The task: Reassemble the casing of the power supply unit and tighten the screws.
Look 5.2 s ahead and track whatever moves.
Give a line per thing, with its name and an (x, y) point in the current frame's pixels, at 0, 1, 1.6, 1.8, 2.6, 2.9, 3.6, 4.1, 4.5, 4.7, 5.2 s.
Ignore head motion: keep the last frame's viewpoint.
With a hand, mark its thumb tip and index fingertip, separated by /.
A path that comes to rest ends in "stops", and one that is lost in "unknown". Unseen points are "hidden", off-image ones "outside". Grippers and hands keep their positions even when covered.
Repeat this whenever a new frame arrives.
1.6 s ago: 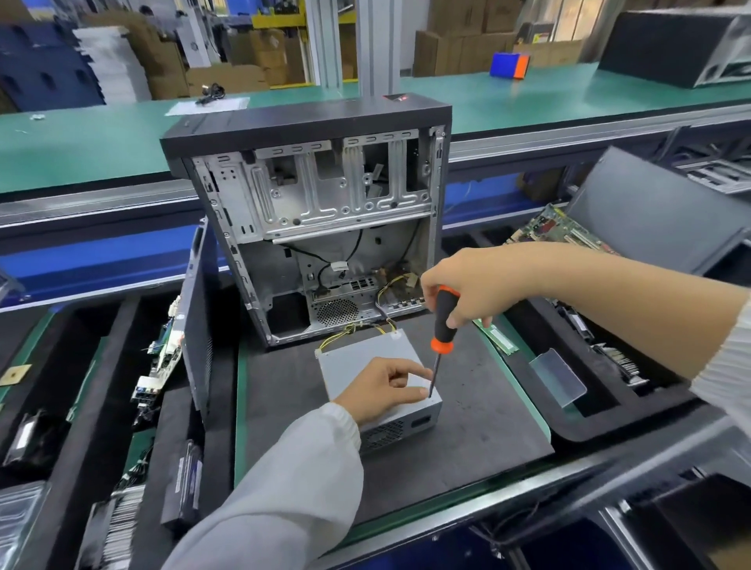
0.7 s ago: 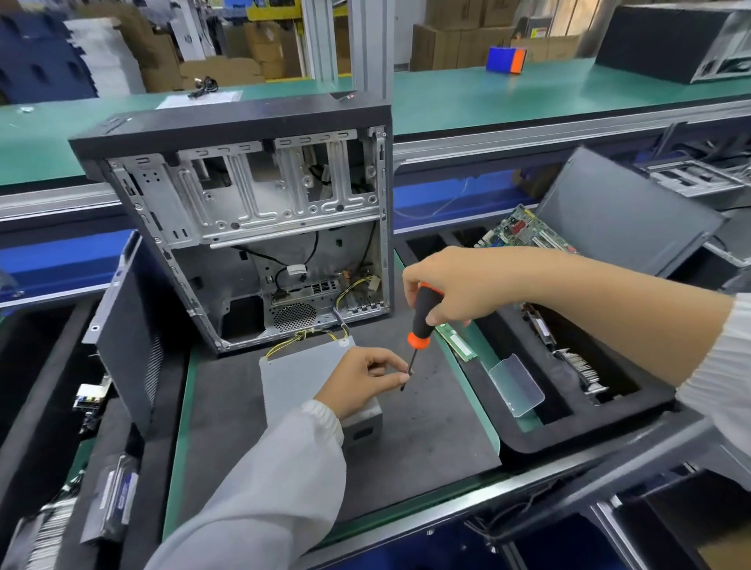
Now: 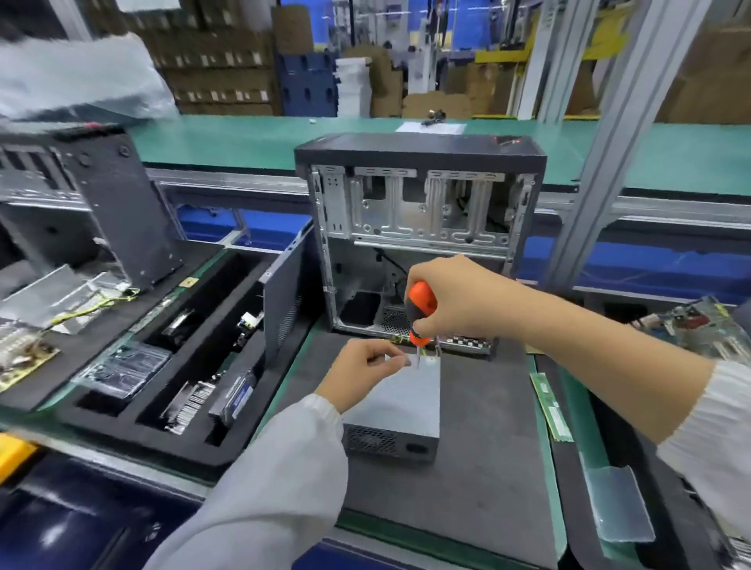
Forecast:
orange and black screwdriver: (421, 329) (427, 360) (442, 374) (444, 377) (438, 374) (436, 376) (432, 375) (432, 373) (424, 371) (435, 376) (432, 375)
left hand: (406, 358)/(409, 366) (438, 401)/(442, 403) (440, 406)/(447, 411) (441, 410)/(448, 413) (439, 400)/(444, 403) (440, 398)/(453, 391) (445, 403)/(453, 399) (449, 396)/(452, 400) (450, 400)/(450, 403) (453, 400)/(449, 408) (454, 401)/(455, 400)
right hand: (416, 327)/(414, 308) (406, 333)/(424, 318) (431, 348)/(451, 334) (432, 351)/(451, 336) (411, 332)/(444, 324) (434, 362)/(426, 358) (401, 367)/(425, 346) (402, 340)/(455, 331) (397, 344)/(447, 331) (443, 365)/(419, 338) (409, 373)/(437, 333)

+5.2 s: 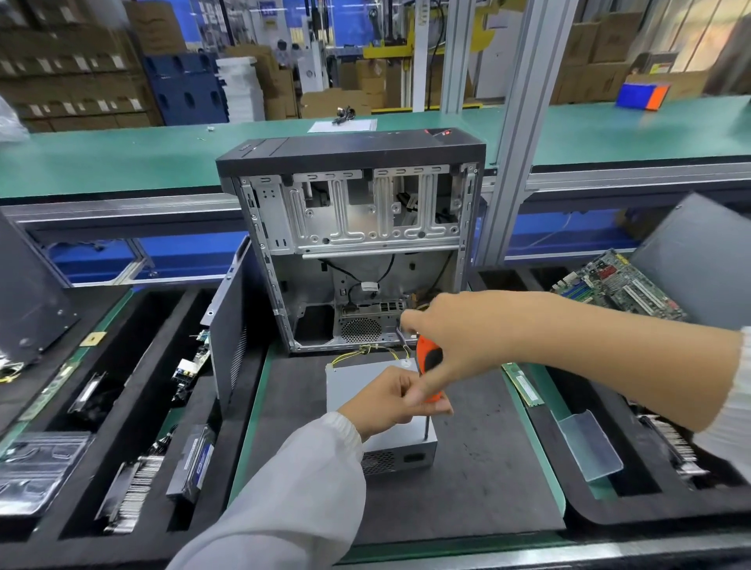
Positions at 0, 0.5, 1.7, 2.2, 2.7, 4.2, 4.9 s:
orange and black screwdriver: (432, 385) (431, 384) (431, 380) (437, 377) (433, 377) (397, 352) (420, 385)
left hand: (450, 402)/(452, 402) (449, 399)/(452, 401) (445, 398)/(448, 400) (444, 398)/(441, 401) (440, 397)/(438, 400) (333, 369)/(344, 373) (331, 394)/(332, 433)
right hand: (411, 390)/(423, 340) (400, 354)/(436, 335) (406, 354)/(434, 335) (424, 356)/(425, 336) (436, 377)/(410, 352) (423, 357)/(428, 357) (411, 396)/(432, 414)

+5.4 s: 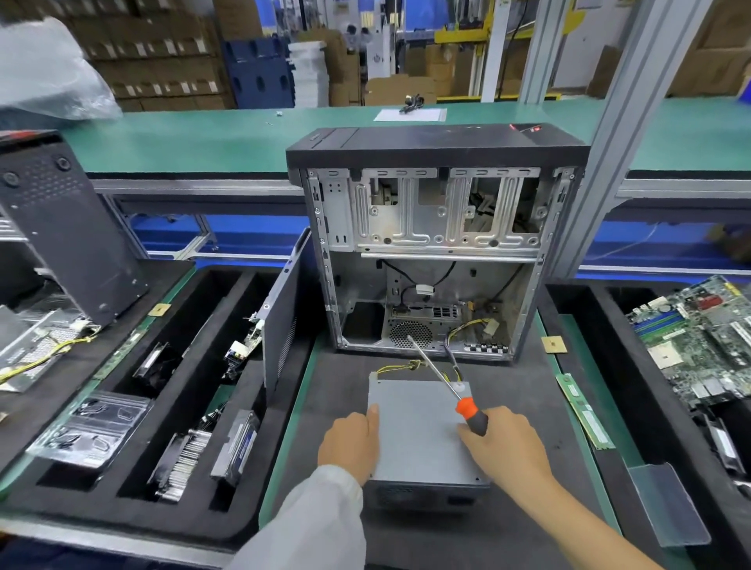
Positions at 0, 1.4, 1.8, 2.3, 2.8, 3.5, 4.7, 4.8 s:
orange and black screwdriver: (467, 408) (404, 338) (402, 300) (423, 371) (457, 377) (485, 374) (520, 455) (514, 458)
power supply unit body: (425, 476) (425, 476) (425, 476) (425, 476) (425, 476) (425, 476) (500, 491) (505, 492)
grey metal power supply cover: (424, 431) (338, 351) (329, 347) (322, 412) (348, 416) (365, 389) stops
left hand: (369, 402)/(365, 427) (279, 330)/(280, 364) (280, 373)/(254, 388) (264, 388)/(250, 417) (285, 397)/(282, 417) (328, 356)/(309, 375) (350, 444)/(377, 445) (344, 438)/(368, 429)
right hand: (465, 423)/(481, 441) (402, 351)/(403, 360) (391, 339)/(397, 342) (411, 394)/(428, 388) (467, 394)/(475, 385) (482, 399)/(491, 387) (508, 492)/(518, 473) (509, 494)/(519, 470)

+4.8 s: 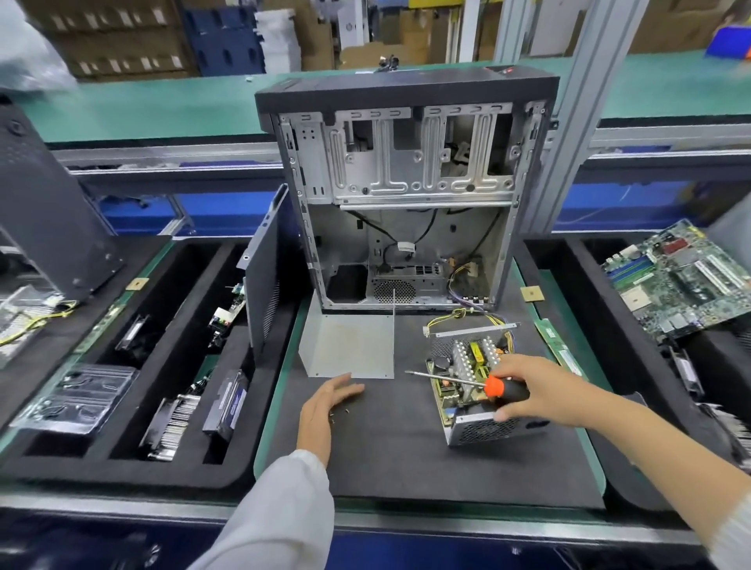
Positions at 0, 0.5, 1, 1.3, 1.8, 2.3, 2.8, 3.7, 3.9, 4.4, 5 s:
orange and black screwdriver: (494, 387) (489, 383) (475, 306) (483, 328) (490, 291) (479, 224) (466, 229) (451, 227) (449, 227) (452, 241) (461, 250)
power supply unit body: (480, 387) (503, 394) (515, 374) (518, 358) (504, 339) (493, 317) (488, 307) (494, 312) (493, 311) (480, 314) (468, 313)
left hand: (332, 386)/(355, 377) (442, 405)/(450, 403) (437, 354)/(453, 351) (440, 330)/(459, 321) (442, 318)/(463, 314) (431, 309)/(454, 310) (432, 304)/(456, 306) (449, 307)/(448, 300) (450, 307)/(450, 298) (449, 311)/(442, 297) (448, 311)/(454, 297)
right hand: (490, 419)/(498, 396) (488, 406)/(497, 402) (463, 320)/(482, 328) (476, 318)/(456, 298) (477, 307)/(482, 289) (466, 214)/(480, 230) (453, 224)/(467, 236) (450, 230)/(447, 213) (438, 217)/(448, 220) (441, 229)/(470, 229) (459, 242)/(478, 227)

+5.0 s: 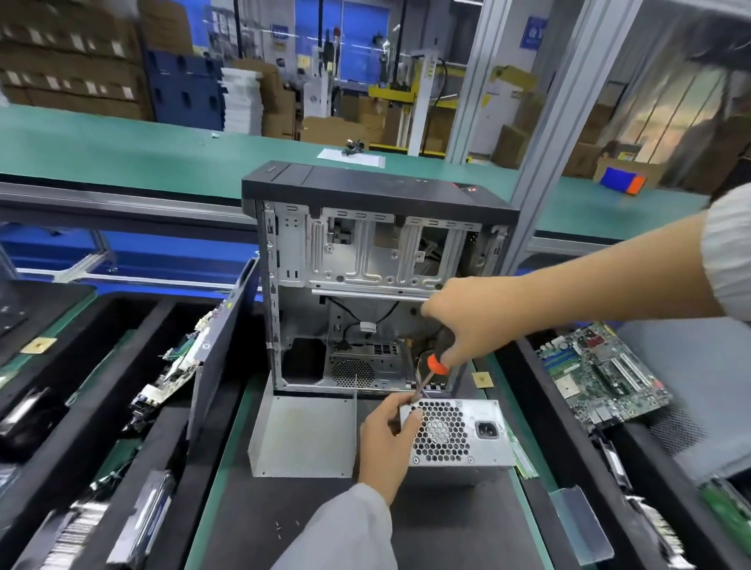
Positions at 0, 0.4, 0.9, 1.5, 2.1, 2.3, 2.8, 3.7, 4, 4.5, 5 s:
orange and black screwdriver: (440, 358) (447, 363) (447, 357) (444, 360) (444, 355) (446, 353) (452, 360) (540, 371) (560, 391) (553, 394) (542, 393)
power supply unit body: (456, 438) (456, 440) (461, 445) (460, 441) (460, 442) (459, 443) (461, 443) (469, 462) (471, 471) (466, 456) (467, 451)
left hand: (417, 409)/(423, 395) (418, 411)/(421, 397) (422, 418)/(422, 403) (415, 408)/(426, 396) (418, 412)/(425, 397) (418, 411)/(424, 397) (420, 412)/(428, 398) (444, 399)/(439, 407) (455, 411)/(456, 415) (432, 399)/(444, 409) (453, 397)/(452, 408)
right hand: (439, 352)/(456, 337) (458, 357)/(481, 354) (433, 348)/(465, 347) (449, 375)/(463, 335) (421, 355)/(455, 313) (424, 319)/(473, 308) (443, 335)/(474, 328) (575, 361)/(587, 354) (597, 391)/(609, 385) (579, 395)/(600, 384) (552, 393)/(592, 386)

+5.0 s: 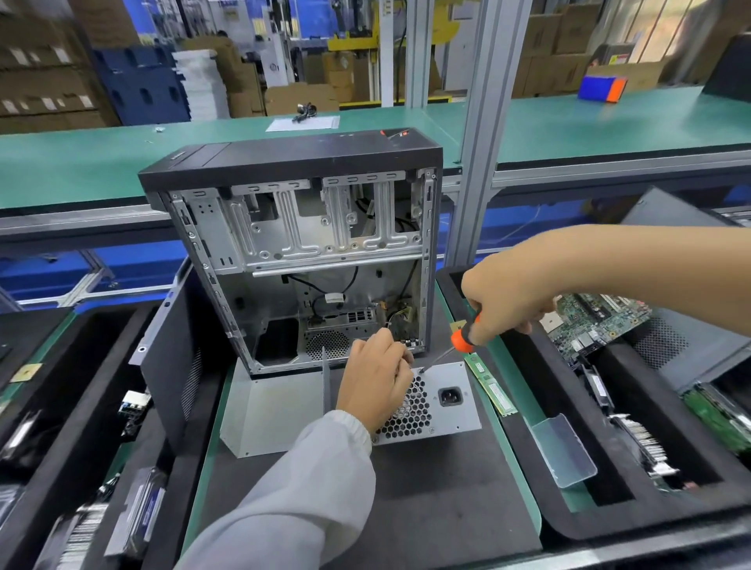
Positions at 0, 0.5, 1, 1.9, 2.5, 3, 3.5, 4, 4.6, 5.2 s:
orange and black screwdriver: (466, 337) (427, 321) (439, 305) (432, 301) (437, 301) (427, 301) (421, 301) (442, 303) (441, 300) (476, 338)
power supply unit body: (422, 403) (419, 395) (419, 389) stops
left hand: (401, 355)/(407, 364) (421, 363)/(412, 362) (421, 350)/(416, 351) (421, 347)/(414, 349) (418, 345)/(415, 352) (422, 345)/(411, 354) (420, 346)/(415, 355) (423, 349)/(418, 357) (416, 348)/(418, 349) (406, 326)/(396, 352)
right hand: (478, 335)/(511, 322) (427, 299)/(424, 298) (431, 294)/(469, 293) (436, 294)/(464, 280) (429, 294)/(469, 288) (416, 301)/(443, 269) (418, 282)/(401, 269) (453, 297)/(443, 259) (454, 263)/(435, 254) (503, 331)/(509, 316)

